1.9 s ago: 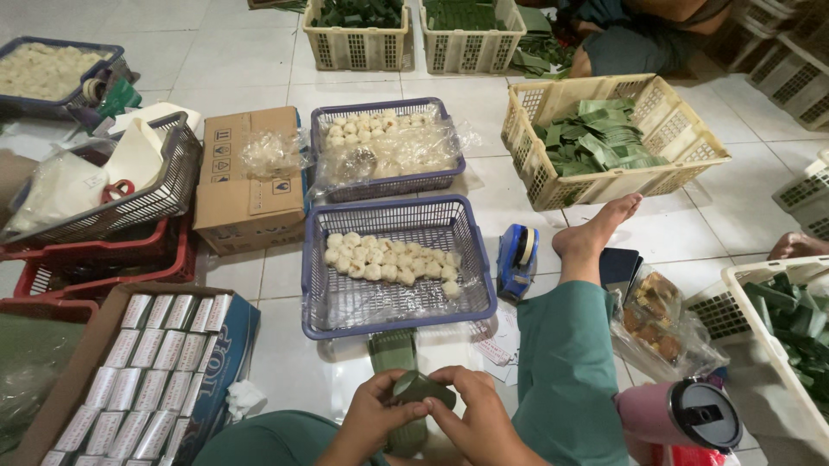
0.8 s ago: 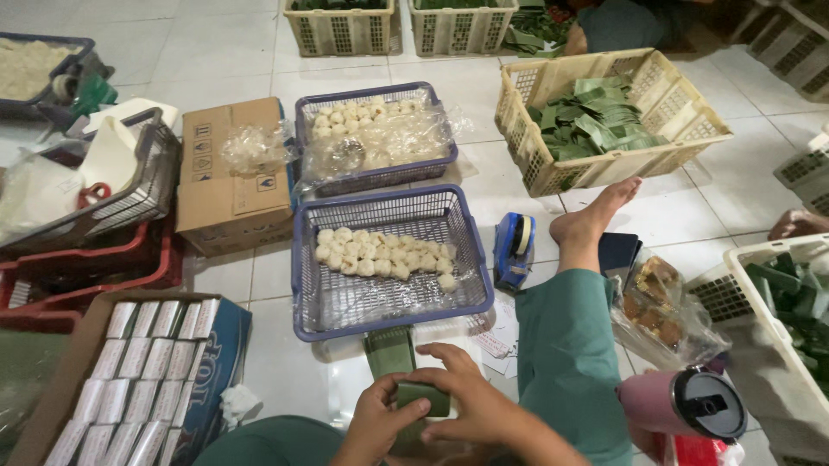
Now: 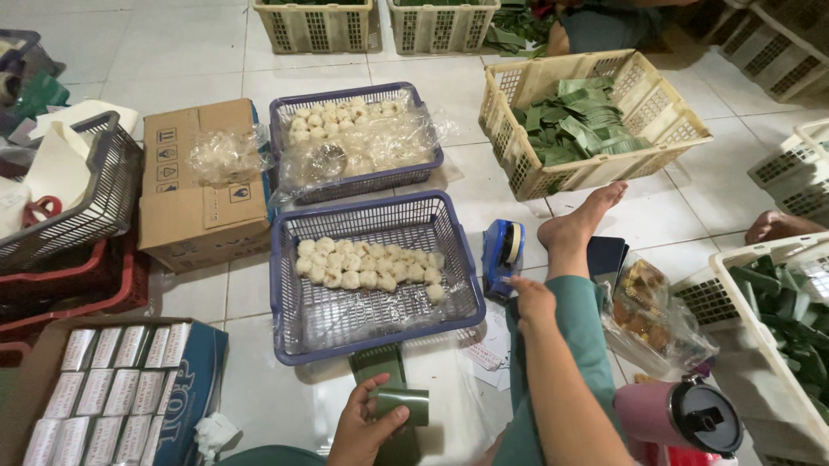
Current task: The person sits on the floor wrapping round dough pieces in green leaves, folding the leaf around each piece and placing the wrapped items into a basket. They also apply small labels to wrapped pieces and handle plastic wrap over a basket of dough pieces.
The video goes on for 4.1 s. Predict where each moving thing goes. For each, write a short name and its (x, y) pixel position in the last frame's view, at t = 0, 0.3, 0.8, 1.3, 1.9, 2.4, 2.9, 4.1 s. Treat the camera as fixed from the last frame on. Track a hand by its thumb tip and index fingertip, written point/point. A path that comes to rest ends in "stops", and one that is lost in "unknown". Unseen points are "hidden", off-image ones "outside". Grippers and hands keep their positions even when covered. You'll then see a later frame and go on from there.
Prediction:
green leaf-wrapped packet: (402, 405) (403, 397) (417, 393) (409, 398) (413, 401) (412, 422) (420, 425) (134, 349)
left hand: (402, 408)/(388, 377) (404, 405)/(387, 371) (418, 403)/(405, 376) (411, 417)/(400, 394) (410, 426)/(403, 405) (417, 443)/(406, 407) (411, 461)/(403, 407) (164, 324)/(118, 324)
right hand: (509, 268)/(509, 269) (503, 287)/(507, 293) (431, 398)/(453, 337) (442, 397)/(441, 368) (422, 409)/(434, 369) (434, 413)/(430, 372) (431, 452)/(429, 392) (448, 393)/(474, 376)

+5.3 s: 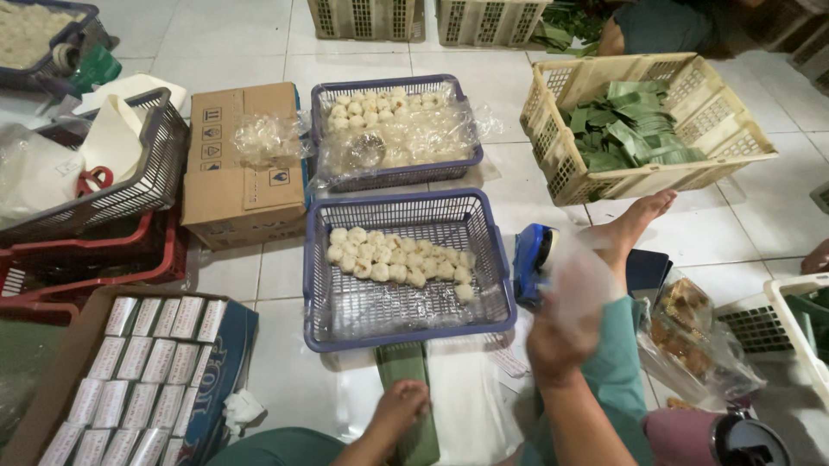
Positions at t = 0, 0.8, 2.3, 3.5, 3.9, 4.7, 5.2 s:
round white dough piece: (464, 293) (453, 291) (432, 392) (422, 376) (408, 374) (428, 410) (422, 395)
small clear plastic sheet: (578, 278) (461, 279) (425, 370) (423, 390) (415, 399) (431, 387) (433, 375)
left hand: (430, 384)/(431, 386) (457, 421)/(447, 408) (403, 369)/(431, 364) (395, 357)/(428, 345) (384, 353)/(413, 335) (397, 375)/(436, 356) (427, 387)/(431, 373)
right hand: (521, 295)/(520, 283) (449, 297)/(452, 288) (431, 415)/(431, 376) (453, 447)/(445, 431) outside (449, 370)/(443, 366) (451, 383)/(462, 355)

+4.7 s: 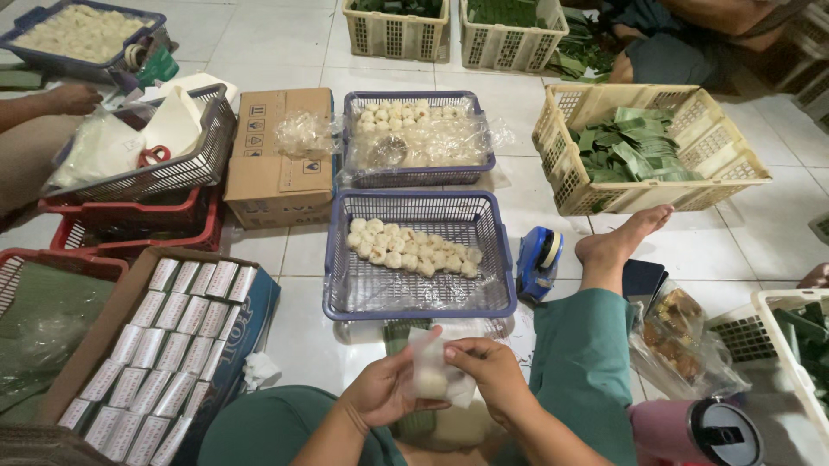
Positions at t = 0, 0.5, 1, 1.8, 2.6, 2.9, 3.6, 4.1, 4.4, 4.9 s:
round white dough piece: (430, 383) (425, 373) hidden hidden (423, 382) (422, 381) (459, 374) (441, 367) (435, 363) (432, 368)
small clear plastic sheet: (434, 365) (436, 357) (434, 359) (430, 369) (423, 382) (423, 381) (459, 379) (441, 369) (434, 367) (432, 369)
green banana leaf strip: (404, 339) (404, 339) (404, 339) (404, 339) (404, 339) (404, 339) (408, 378) (422, 378) (441, 386) (434, 383)
left hand: (404, 346)/(440, 335) (430, 366)/(434, 356) (425, 366)/(430, 350) (439, 386)/(442, 372) (412, 374)/(429, 365) (406, 364)/(427, 361) (407, 363)/(383, 359) (413, 370)/(418, 353) (415, 360)/(434, 357) (433, 371)/(435, 362)
right hand: (451, 352)/(446, 350) (452, 364)/(464, 341) (473, 371)/(478, 344) (445, 368)/(446, 367) (450, 396)/(439, 376) (446, 405)/(440, 372) (460, 383)/(460, 367) (447, 384)/(445, 362) (441, 378)/(441, 358) (439, 383)/(441, 365)

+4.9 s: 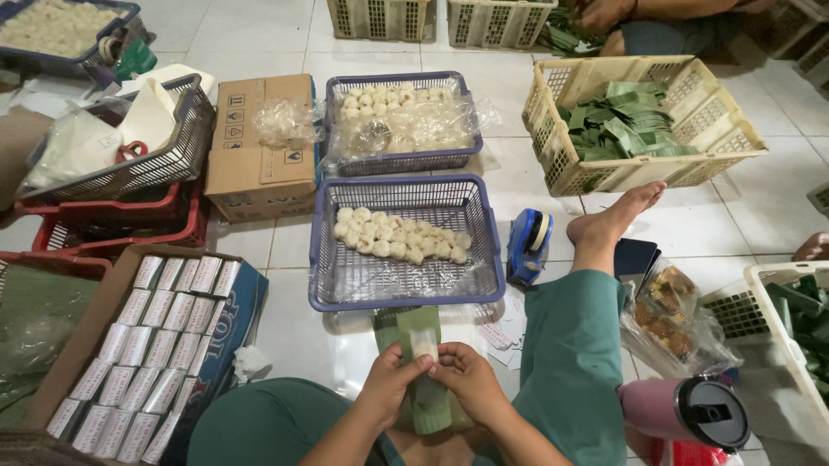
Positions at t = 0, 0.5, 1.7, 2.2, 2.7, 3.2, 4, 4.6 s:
green banana leaf strip: (425, 370) (423, 376) (442, 359) (446, 368) (439, 380) (427, 362) stops
left hand: (426, 358)/(428, 348) (425, 356)/(426, 341) (429, 359)/(443, 358) (445, 377)/(446, 364) (434, 374)/(441, 365) (416, 358)/(427, 348) (426, 371)/(425, 344) (431, 374)/(430, 341)
right hand: (433, 369)/(434, 351) (436, 373)/(443, 343) (438, 379)/(446, 362) (458, 369)/(456, 368) (450, 374)/(447, 359) (438, 386)/(426, 366) (445, 367)/(439, 341) (444, 368)/(441, 351)

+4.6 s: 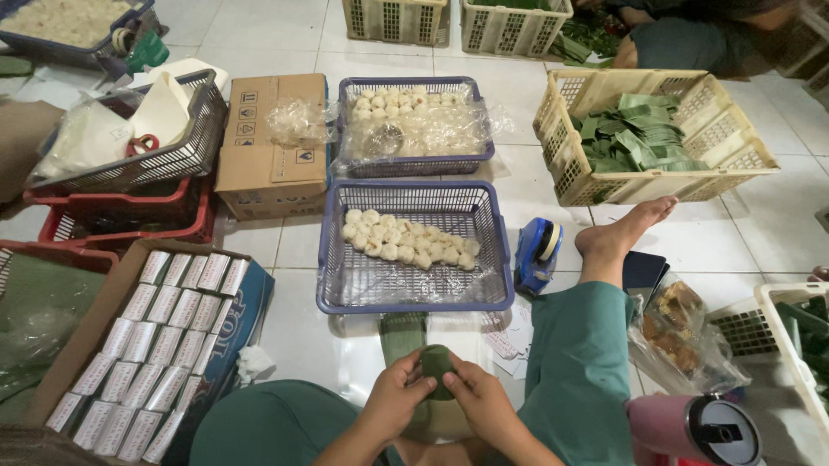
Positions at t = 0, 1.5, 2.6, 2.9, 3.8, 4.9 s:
green banana leaf strip: (437, 369) (432, 365) (429, 366) (430, 368) (424, 373) (408, 365)
left hand: (434, 381)/(434, 348) (411, 370)/(414, 356) (428, 387)/(417, 342) (428, 376)/(418, 346) (422, 379)/(421, 361) (411, 363)/(399, 342)
right hand: (448, 376)/(444, 358) (446, 365)/(433, 356) (445, 366)/(430, 357) (440, 371)/(427, 361) (436, 375)/(429, 370) (504, 336)/(506, 325)

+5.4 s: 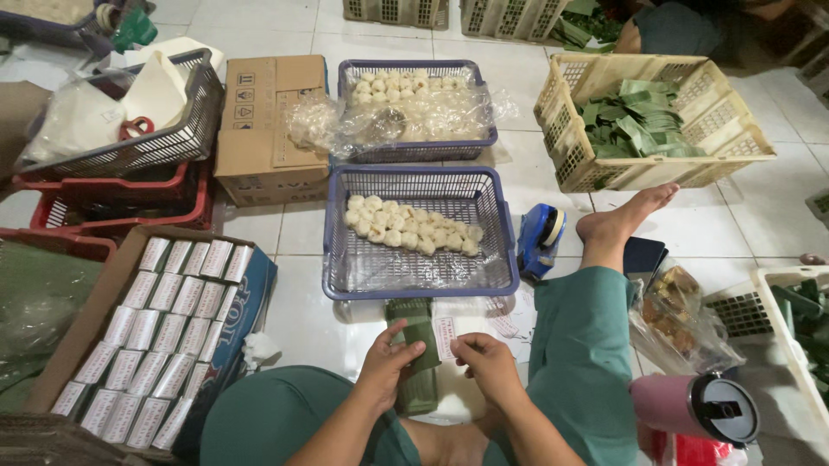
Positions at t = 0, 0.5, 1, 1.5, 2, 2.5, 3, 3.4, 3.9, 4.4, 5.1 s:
green banana leaf strip: (417, 347) (413, 348) (417, 351) (417, 351) (435, 369) (429, 360) stops
small white printed label: (446, 339) (436, 345) (430, 349) (425, 349) (436, 370) (430, 363) (429, 368) (428, 369) (428, 368) hidden hidden
left hand: (421, 346)/(407, 322) (423, 351)/(407, 321) (425, 352)/(407, 322) (426, 351)/(406, 321) (438, 366)/(433, 352) (428, 355)/(424, 343) (422, 356)/(425, 346) (420, 357)/(423, 349) (419, 356)/(421, 349) (414, 363)/(423, 349) (429, 376)/(426, 351)
right hand: (455, 345)/(455, 345) (446, 354)/(450, 355) (440, 355)/(443, 353) (440, 355)/(442, 349) (477, 342)/(456, 321) (436, 363)/(438, 341) (432, 365)/(434, 348) (431, 369)/(432, 352) (433, 412)/(424, 385) (435, 381)/(438, 355) (443, 370)/(439, 348)

